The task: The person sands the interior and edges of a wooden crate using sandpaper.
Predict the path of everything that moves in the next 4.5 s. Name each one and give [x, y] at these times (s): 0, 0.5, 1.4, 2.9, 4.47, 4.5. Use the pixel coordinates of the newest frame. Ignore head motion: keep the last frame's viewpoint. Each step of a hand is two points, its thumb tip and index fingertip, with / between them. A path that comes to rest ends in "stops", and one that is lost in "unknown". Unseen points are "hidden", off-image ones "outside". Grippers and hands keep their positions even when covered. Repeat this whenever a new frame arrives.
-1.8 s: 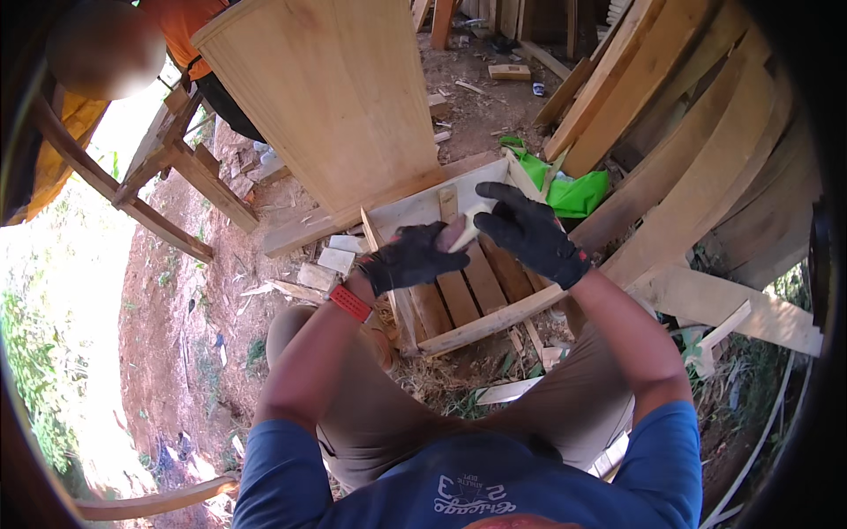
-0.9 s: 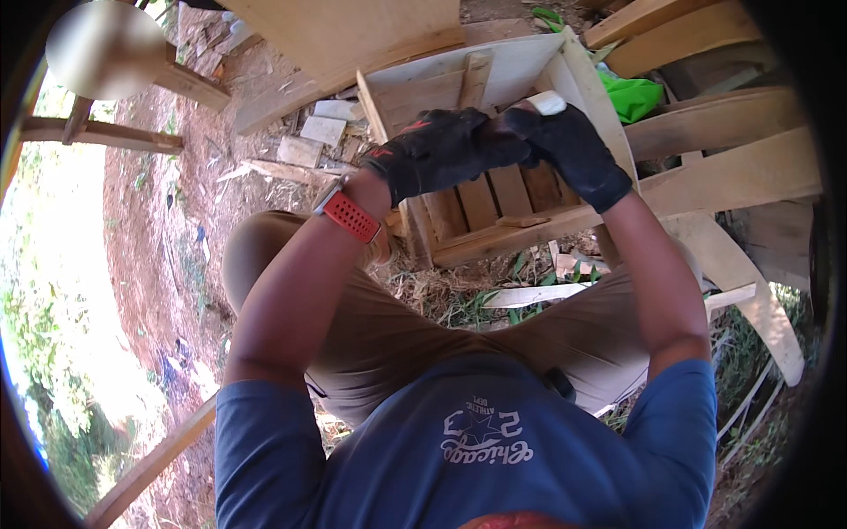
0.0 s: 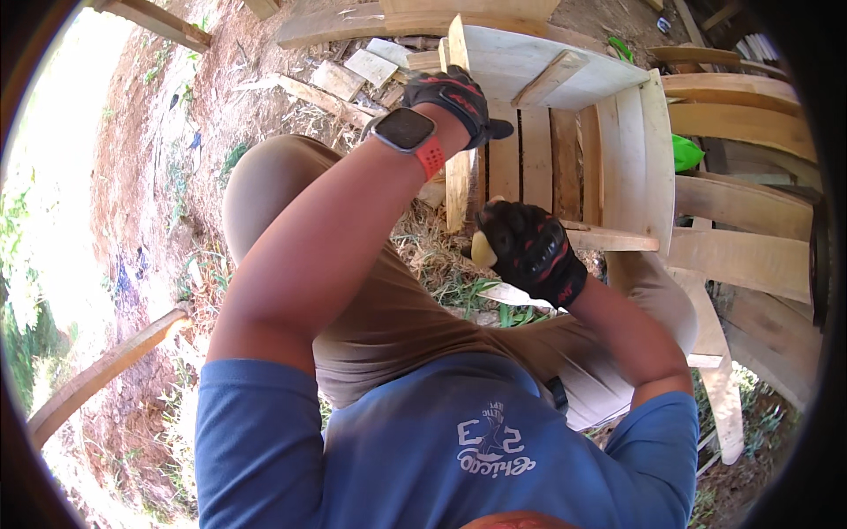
piece of sandpaper: [487, 218] [490, 225] [484, 221] [500, 202] [615, 151] [619, 151]
small pale wooden sanding block: [486, 241] [493, 246] [483, 250] [499, 223] [623, 151] [627, 150]
smartwatch with red strap: [409, 135] [427, 132] [362, 124] [372, 121] [418, 201] [422, 197]
left hand: [511, 131]/[456, 89] [503, 136]/[470, 112] [482, 151]/[450, 82] [488, 146]/[435, 118] [589, 188]/[595, 136] [593, 186]/[598, 136]
right hand: [486, 248]/[487, 220] [497, 254]/[485, 226] [492, 253]/[477, 235] [501, 243]/[487, 230] [668, 135]/[636, 135] [673, 136]/[638, 135]

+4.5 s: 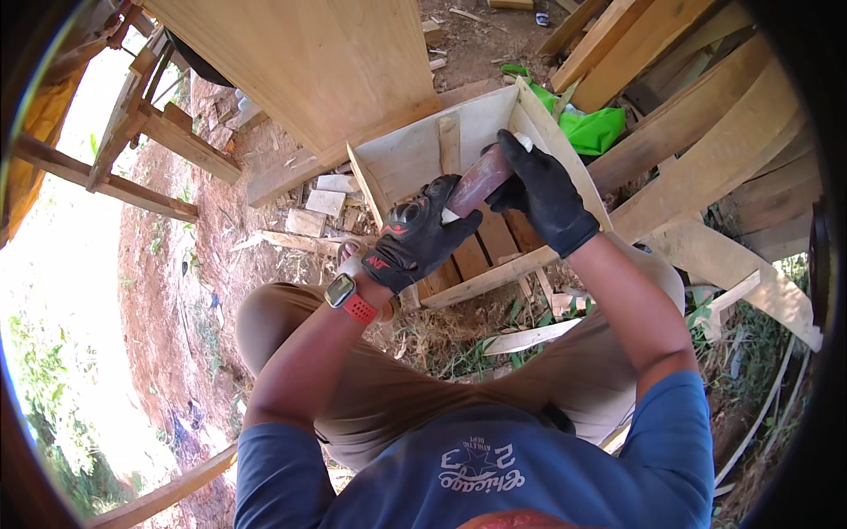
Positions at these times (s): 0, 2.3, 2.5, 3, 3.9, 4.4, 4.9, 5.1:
piece of sandpaper: [479, 183] [457, 226] [470, 232] [468, 236] [455, 213] [498, 199] [587, 223] [529, 248]
smartwatch with red strap: [348, 296] [350, 268] [345, 276] [334, 287] [341, 289] [380, 267] [361, 254] [358, 251]
left hand: [476, 224]/[459, 183] [432, 229]/[420, 226] [447, 240]/[438, 242] [449, 239]/[438, 248] [450, 220]/[440, 232] [499, 221]/[477, 239] [409, 214]/[392, 196] [406, 221]/[389, 201]
right hand: [507, 138]/[493, 157] [432, 204]/[436, 167] [471, 246]/[472, 224] [482, 226]/[482, 241] [473, 254]/[466, 231] [517, 226]/[504, 210] [583, 242]/[568, 227] [532, 280]/[513, 259]

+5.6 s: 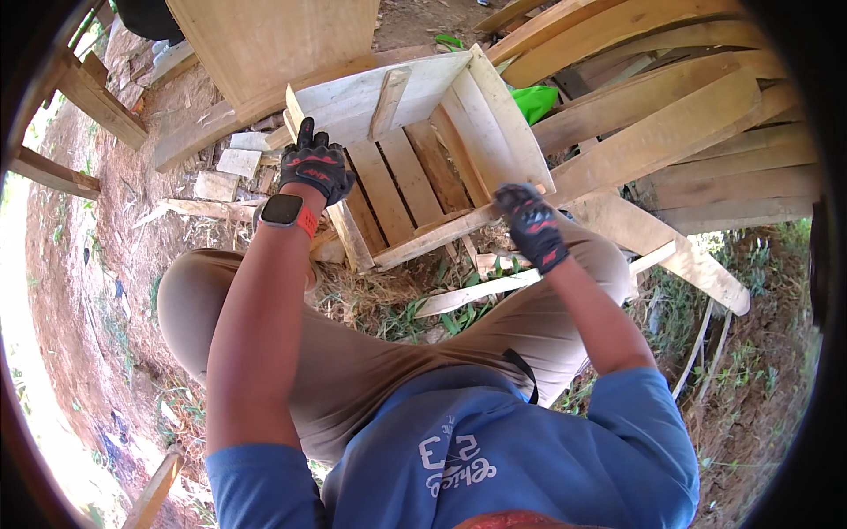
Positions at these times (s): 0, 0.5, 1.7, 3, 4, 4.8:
piece of sandpaper: [513, 193] [521, 187] [526, 175] [466, 217] [396, 231] [385, 239]
right hand: [513, 211]/[506, 198] [522, 200]/[511, 186] [529, 205]/[520, 191] [435, 244]/[432, 223] [408, 266]/[387, 247] [413, 260]/[388, 249]

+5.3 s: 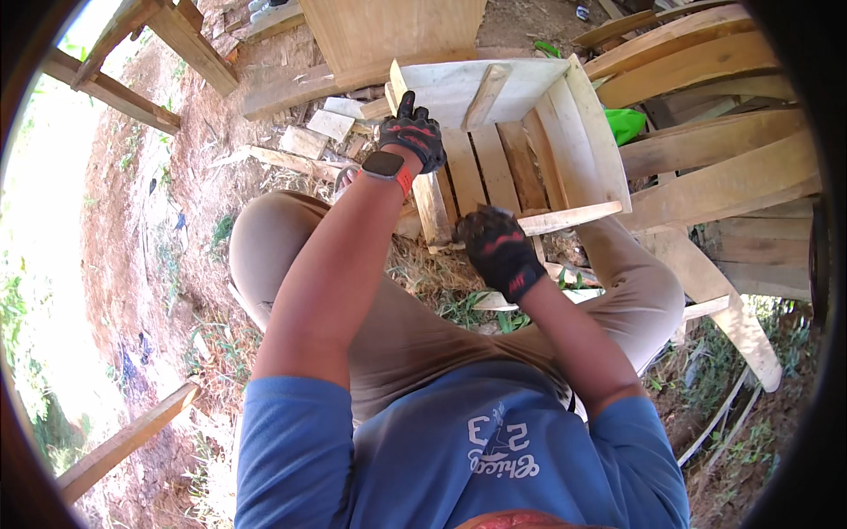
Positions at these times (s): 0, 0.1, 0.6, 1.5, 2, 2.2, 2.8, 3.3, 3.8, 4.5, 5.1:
smartwatch with red strap: [388, 167] [389, 166] [396, 166] [394, 167] [391, 168] [369, 156] [405, 145] [405, 126] [406, 136] stops
left hand: [434, 147]/[426, 126] [438, 150]/[427, 128] [439, 151]/[430, 133] [439, 154]/[428, 133] [442, 152]/[431, 133] [458, 115]/[455, 112] [457, 16]/[471, 16] outside/[443, 0] [457, 7]/[465, 7] [446, 1]/[451, 5] [463, 10]/[467, 13]
right hand: [470, 242]/[466, 228] [469, 243]/[467, 230] [466, 251]/[464, 242] [464, 244]/[464, 239] [471, 247]/[467, 238] [497, 267]/[478, 264] [467, 187]/[471, 160] [464, 153]/[469, 132] [476, 150]/[478, 130] [468, 157]/[473, 137] [471, 159]/[480, 142]

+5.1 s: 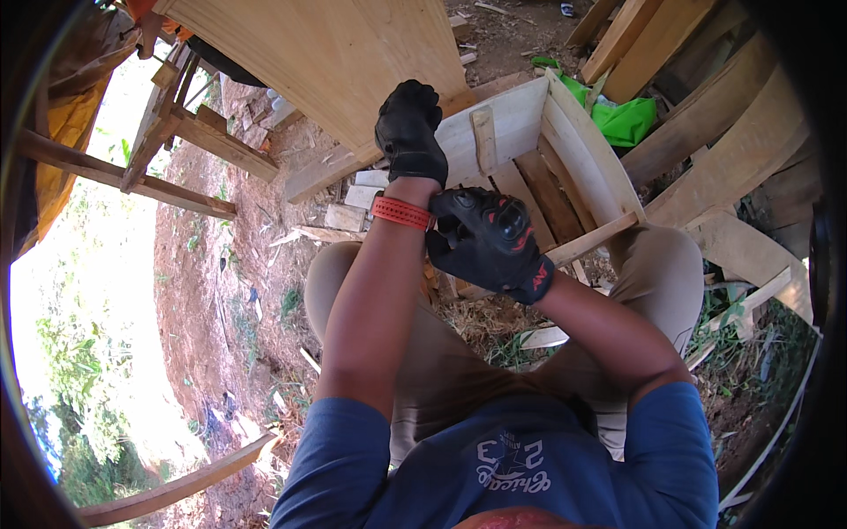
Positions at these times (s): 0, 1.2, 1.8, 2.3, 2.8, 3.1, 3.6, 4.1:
smartwatch with red strap: [402, 213] [405, 215] [408, 209] [408, 207] [400, 212] [407, 220] [405, 225] [428, 203]
left hand: [407, 83]/[415, 81] [426, 87]/[437, 84] [422, 85]/[433, 84] [423, 70]/[423, 69] [421, 79]/[427, 77] [447, 92]/[453, 90] [448, 96]/[457, 97] [446, 66]/[443, 69]
right hand: [435, 233]/[439, 215] [443, 237]/[448, 213] [439, 234]/[457, 230] [456, 222]/[469, 228] [437, 248]/[457, 211] [441, 252]/[456, 220] [447, 241]/[463, 235] [468, 226]/[478, 228]

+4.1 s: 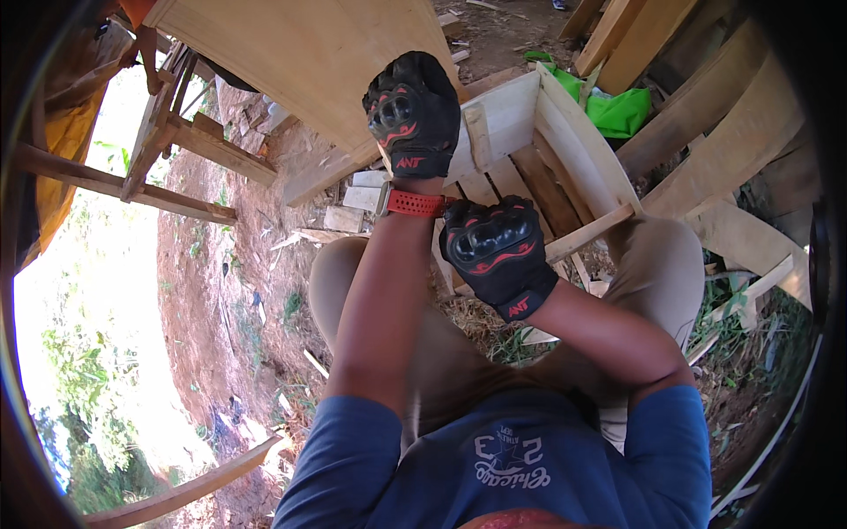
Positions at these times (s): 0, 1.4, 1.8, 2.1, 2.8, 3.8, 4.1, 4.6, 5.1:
piece of sandpaper: hidden hidden hidden [452, 288] [464, 304] [493, 404] [458, 416] [453, 418] hidden
smartwatch with red strap: [416, 204] [398, 223] [397, 217] [391, 219] [373, 258] [408, 395] [324, 463] [379, 433] [383, 415]
left hand: [428, 65]/[425, 69] [434, 85]/[442, 84] [427, 84]/[443, 89] [445, 113]/[446, 112] [448, 113]/[452, 108] [426, 410]/[411, 391] [343, 480]/[329, 461] [389, 445]/[386, 435] [407, 424]/[401, 408]
right hand: [456, 224]/[466, 226] [424, 238]/[432, 198] [426, 237]/[427, 207] [428, 241]/[428, 216] [439, 271]/[429, 273] [453, 345]/[429, 352] [409, 386]/[388, 387] [396, 435]/[386, 422] [381, 414]/[378, 402]

